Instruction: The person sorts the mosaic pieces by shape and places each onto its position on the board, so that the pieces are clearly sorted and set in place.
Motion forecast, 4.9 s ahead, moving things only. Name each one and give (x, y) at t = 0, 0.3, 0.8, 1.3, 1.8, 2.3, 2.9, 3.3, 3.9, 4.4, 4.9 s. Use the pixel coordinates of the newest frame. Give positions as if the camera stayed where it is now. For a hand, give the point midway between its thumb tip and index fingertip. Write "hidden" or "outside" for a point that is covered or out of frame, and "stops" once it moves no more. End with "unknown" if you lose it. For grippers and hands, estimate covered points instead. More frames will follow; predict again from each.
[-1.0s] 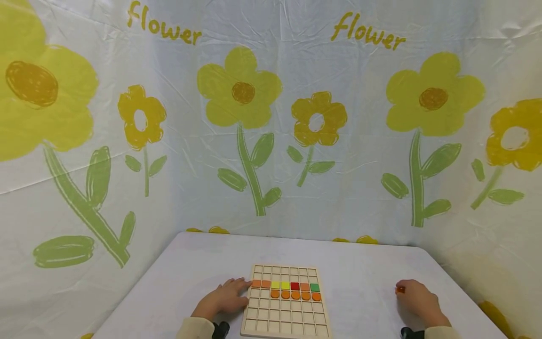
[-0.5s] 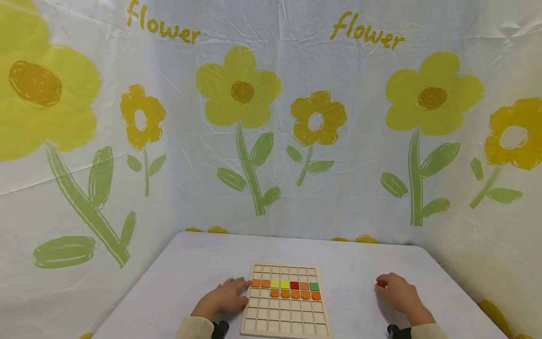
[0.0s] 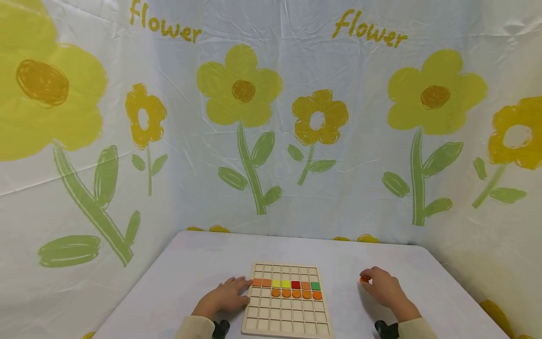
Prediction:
orange round mosaic piece: (364, 279) (357, 279) (338, 276) (321, 277) (307, 278) (294, 279) (281, 284) (275, 285) (270, 287) (266, 288) (265, 289)
right hand: (364, 284) (356, 284) (337, 281) (319, 282) (304, 283) (291, 285) (277, 289) (271, 291) (267, 293) stops

